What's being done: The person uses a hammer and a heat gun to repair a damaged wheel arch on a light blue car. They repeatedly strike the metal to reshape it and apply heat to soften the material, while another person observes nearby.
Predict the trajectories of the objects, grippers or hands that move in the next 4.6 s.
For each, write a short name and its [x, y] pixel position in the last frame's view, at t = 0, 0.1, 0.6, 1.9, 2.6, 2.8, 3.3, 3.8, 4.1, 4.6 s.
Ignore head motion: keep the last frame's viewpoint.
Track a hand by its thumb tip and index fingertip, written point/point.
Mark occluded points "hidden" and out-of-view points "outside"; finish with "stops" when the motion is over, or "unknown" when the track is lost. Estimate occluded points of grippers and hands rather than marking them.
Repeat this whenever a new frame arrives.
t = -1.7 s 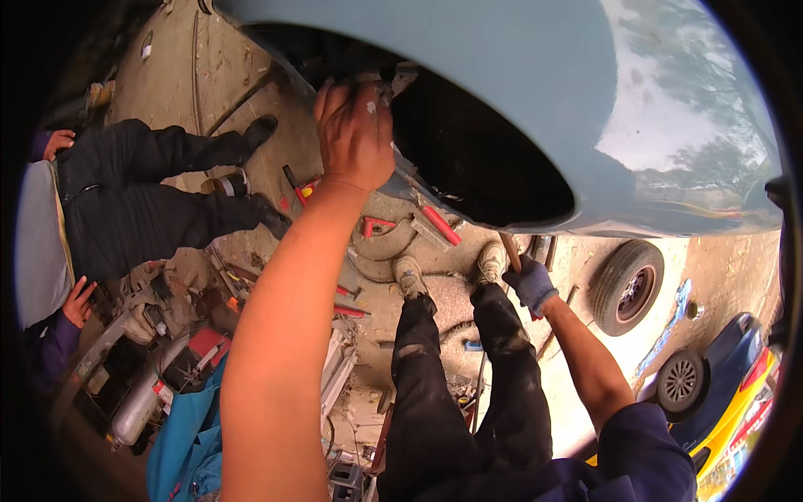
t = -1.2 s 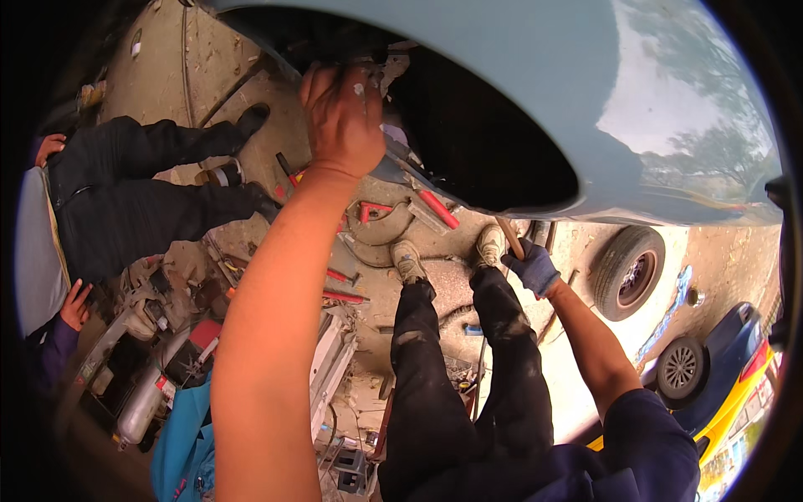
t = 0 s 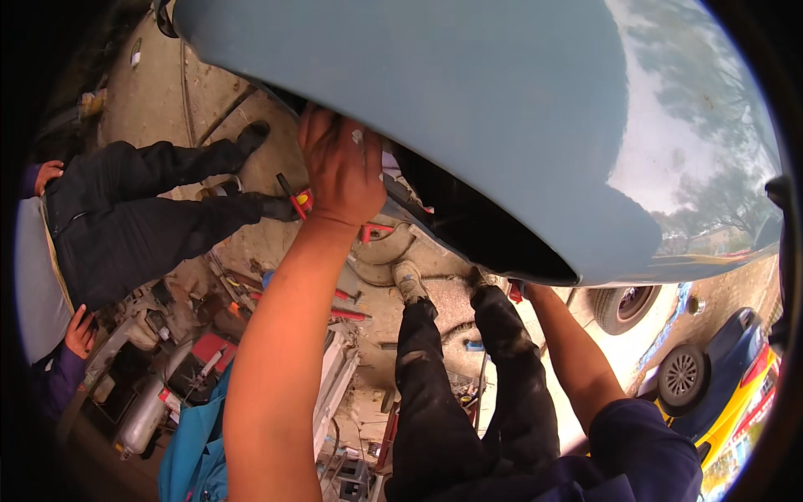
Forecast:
wooden-handled hammer with red ends: [514, 289] [503, 298] [521, 296] [443, 231] [453, 241] [453, 243] [450, 237] [465, 243] [464, 239] [461, 247]
left hand: [369, 145]/[368, 117] [368, 146]/[368, 118] [374, 147]/[376, 119] [302, 106]/[293, 79] [342, 143]/[361, 130] [359, 151]/[379, 137] [367, 169]/[384, 158] [359, 164]/[372, 152] [359, 160]/[374, 146] [361, 166]/[378, 152]
right hand: [495, 261]/[497, 248] [484, 266]/[486, 253] [515, 258]/[520, 252] [439, 264]/[448, 250] [445, 271]/[458, 259] [445, 269]/[456, 257] [439, 262]/[449, 244] [450, 216]/[454, 207] [439, 184]/[444, 179] [452, 171]/[458, 169]

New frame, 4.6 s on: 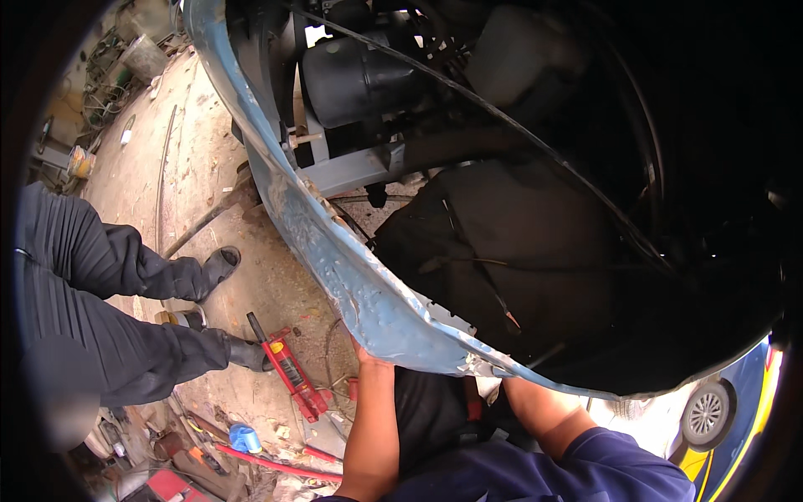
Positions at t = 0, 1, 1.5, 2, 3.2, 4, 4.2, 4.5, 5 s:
wooden-handled hammer with red ends: [472, 392] [466, 353] [490, 383] [504, 378] [517, 372] [514, 360] [507, 354] stops
left hand: [349, 310]/[368, 294] [466, 325]/[446, 252] [444, 341]/[431, 260] [430, 339]/[439, 247] [421, 339]/[440, 243] [413, 251]/[421, 200] [398, 228]/[403, 193] [346, 200]/[350, 168] unknown
right hand: [451, 309]/[455, 306] [446, 347]/[449, 340] [469, 373]/[467, 377] [473, 365]/[474, 359] [486, 359]/[490, 356] [499, 372]/[504, 369] [497, 372]/[502, 369] [555, 352]/[557, 355] [553, 346]/[555, 345]

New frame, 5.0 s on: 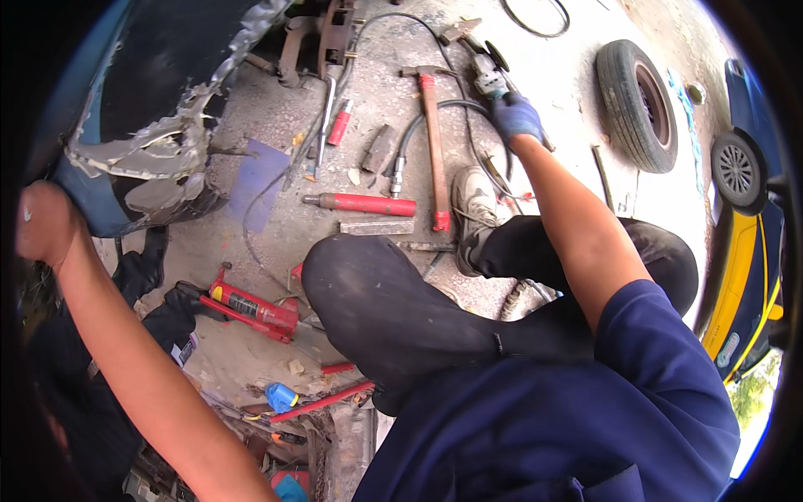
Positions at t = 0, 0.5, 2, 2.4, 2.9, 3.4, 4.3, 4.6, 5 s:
dark metal bar: [509, 85] [525, 110] [449, 186] [440, 187] [419, 192] [380, 168] [386, 184] [361, 189] [381, 180]
right hand: [499, 101]/[504, 101] [534, 107]/[538, 109] [429, 195]/[441, 199] [414, 192]/[426, 197] [396, 191]/[402, 196] [328, 166]/[349, 168] [356, 190]/[371, 190] [313, 175]/[327, 173] [345, 177]/[357, 179]

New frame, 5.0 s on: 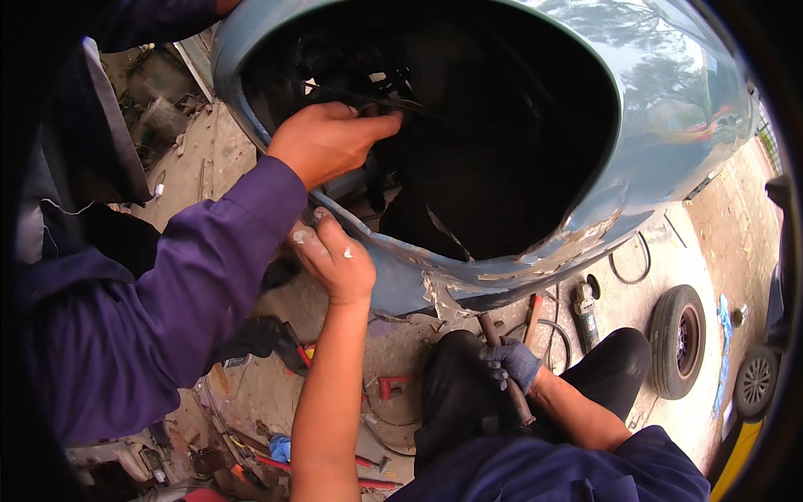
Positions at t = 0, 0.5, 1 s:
dark metal bar: [504, 365] [510, 361] [516, 343]
right hand: [483, 352]/[487, 356] [489, 349]/[490, 349] [492, 327]/[493, 328]

